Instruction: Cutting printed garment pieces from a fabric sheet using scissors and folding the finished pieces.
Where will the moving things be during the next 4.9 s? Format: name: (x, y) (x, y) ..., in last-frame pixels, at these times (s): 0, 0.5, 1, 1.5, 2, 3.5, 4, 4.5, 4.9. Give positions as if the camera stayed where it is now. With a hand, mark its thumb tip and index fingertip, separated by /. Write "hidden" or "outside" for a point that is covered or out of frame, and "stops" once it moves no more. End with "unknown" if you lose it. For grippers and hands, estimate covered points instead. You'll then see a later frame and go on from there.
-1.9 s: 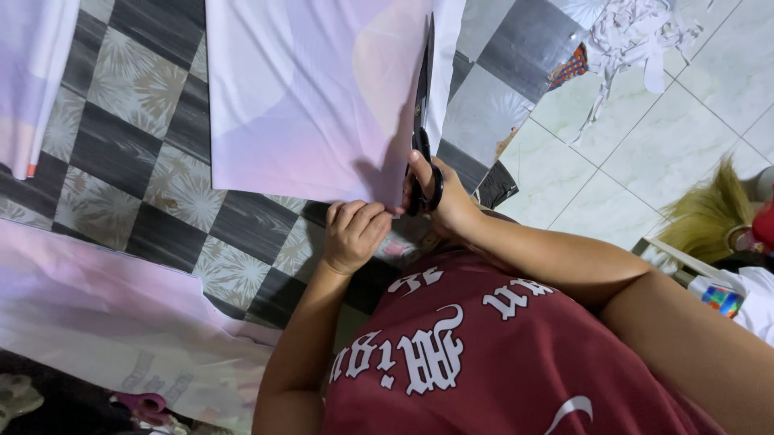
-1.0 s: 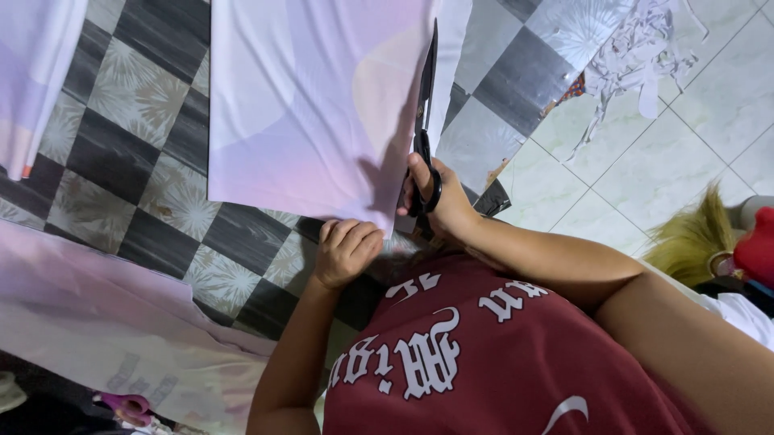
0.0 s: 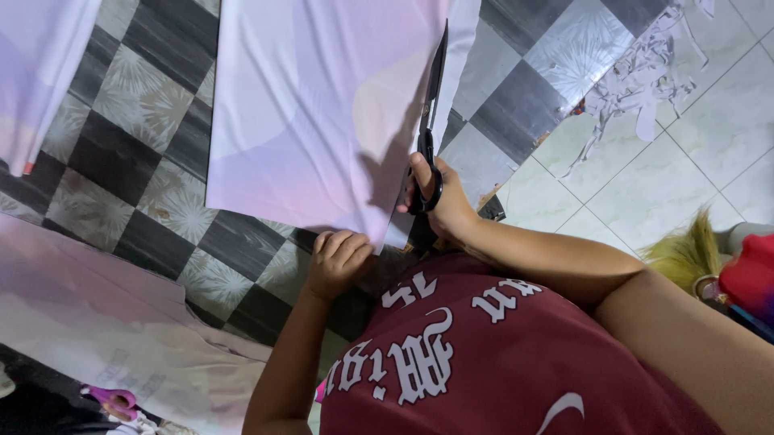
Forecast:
black tailor scissors: (427, 127) (435, 89) (431, 85) (431, 88) (428, 89) (439, 62) (446, 33) (451, 24) outside
folded pastel garment panel: (317, 115) (318, 106) (317, 102) (315, 104) (317, 102) (318, 98) (323, 88) (325, 83) (327, 77)
right hand: (412, 148)/(411, 176) (422, 109)/(413, 145) (419, 110)/(413, 141) (420, 113)/(410, 147) (418, 115)/(409, 146) (425, 84)/(417, 124) (435, 56)/(425, 92) (440, 48)/(429, 89) (448, 23)/(434, 64)

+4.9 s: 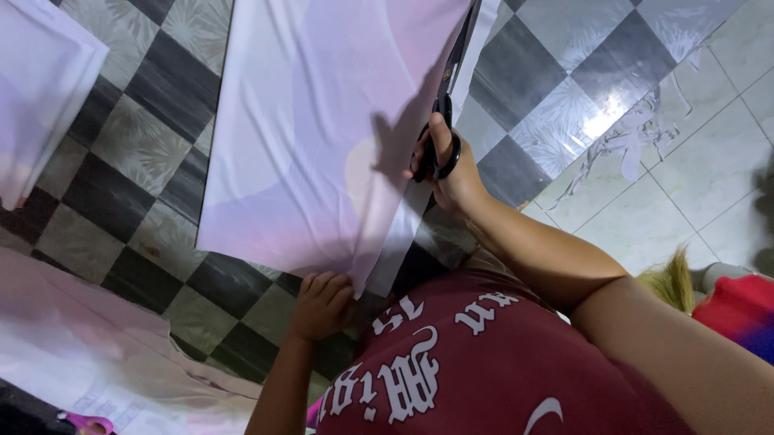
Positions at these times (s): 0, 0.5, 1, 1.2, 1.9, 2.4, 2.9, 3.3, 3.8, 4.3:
black tailor scissors: (445, 92) (452, 79) (456, 67) (455, 65) (456, 58) (463, 47) (480, 148) outside outside outside
folded pastel garment panel: (322, 133) (324, 131) (322, 134) (322, 134) (323, 134) (329, 130) (293, 153) (284, 133) (284, 122) (253, 134)
left hand: (354, 298)/(352, 292) (355, 295)/(353, 291) (356, 295)/(354, 289) (355, 295)/(353, 290) (354, 294)/(351, 286) (354, 297)/(353, 286) (279, 323)/(280, 329) (224, 365)/(194, 383) (183, 252)/(157, 256) (111, 223)/(72, 247)
right hand: (435, 114)/(422, 142) (442, 99)/(427, 130) (448, 83)/(430, 117) (446, 80)/(428, 114) (450, 75)/(432, 109) (453, 58)/(442, 96) (470, 196)/(477, 184) outside outside outside

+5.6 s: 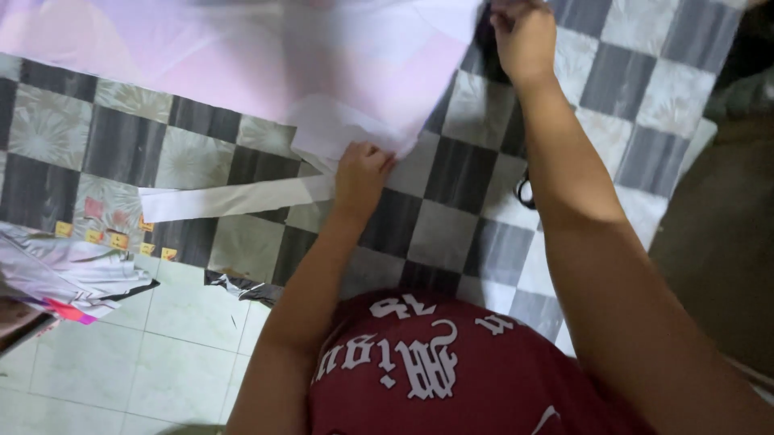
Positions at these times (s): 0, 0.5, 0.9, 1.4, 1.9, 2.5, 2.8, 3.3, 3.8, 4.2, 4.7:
black tailor scissors: (526, 187) (526, 187) (526, 187) (541, 144) (491, 195) (464, 155) (464, 156) (459, 156) (432, 142) (430, 144) (426, 138)
folded pastel garment panel: (272, 48) (297, 56) (300, 58) (344, 81) (363, 79) stops
white fabric offcut strip: (317, 181) (318, 181) (317, 182) (325, 182) stops

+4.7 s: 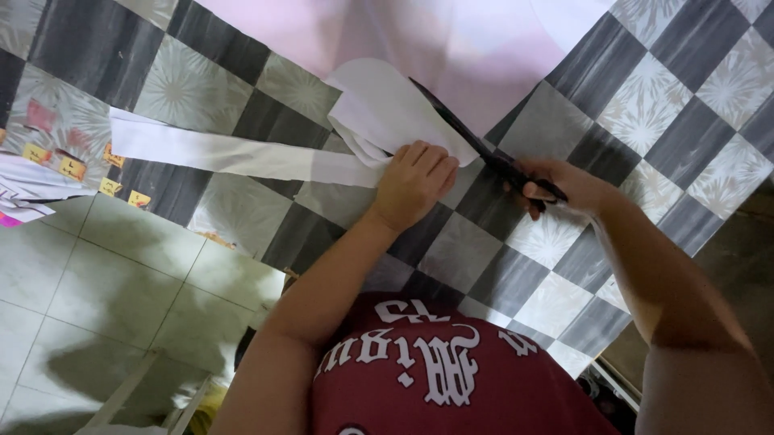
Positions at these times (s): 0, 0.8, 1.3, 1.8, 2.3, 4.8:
black tailor scissors: (490, 155) (468, 129) (458, 98) (457, 80) (468, 51) outside
white fabric offcut strip: (360, 162) (359, 160) (356, 161) (355, 160) (357, 160) (345, 149)
left hand: (458, 165)/(453, 164) (457, 165)/(453, 161) (456, 164)/(453, 163) (454, 161)/(451, 162) (455, 163)/(453, 162) (444, 151)/(443, 148)
right hand: (514, 190)/(515, 196) (497, 167)/(500, 171) (489, 133)/(500, 138) (506, 113)/(496, 112) (523, 80)/(508, 78) (535, 22)/(515, 2)

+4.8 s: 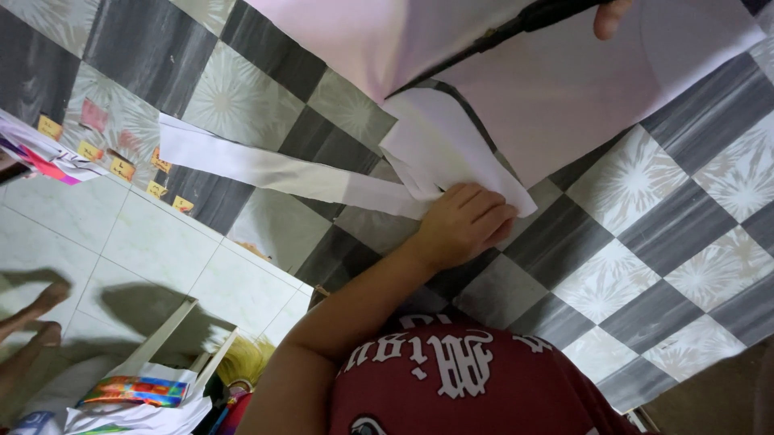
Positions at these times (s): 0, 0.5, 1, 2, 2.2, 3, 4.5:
black tailor scissors: (498, 34) (511, 31) (527, 28) (714, 377) (714, 377) hidden hidden
folded pastel garment panel: (484, 60) (484, 60) (484, 60) (484, 60) (484, 60) outside outside
white fabric offcut strip: (402, 193) (403, 190) (414, 199) (552, 431) outside hidden hidden
left hand: (513, 213)/(512, 211) (516, 209)/(516, 208) (519, 248)/(526, 245) (545, 433)/outside (502, 374)/(531, 379) (127, 29)/outside outside

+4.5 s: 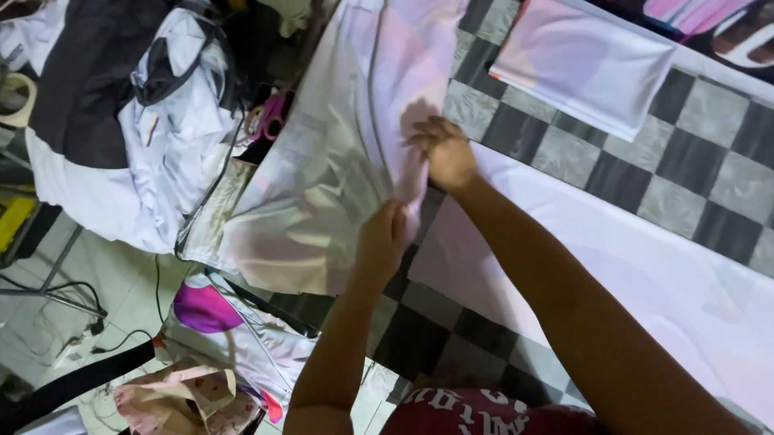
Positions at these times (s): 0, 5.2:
large pastel printed fabric sheet: (345, 151) outside
left hand: (403, 210)/(404, 215) (415, 40)/(407, 57)
right hand: (420, 151)/(409, 141) outside

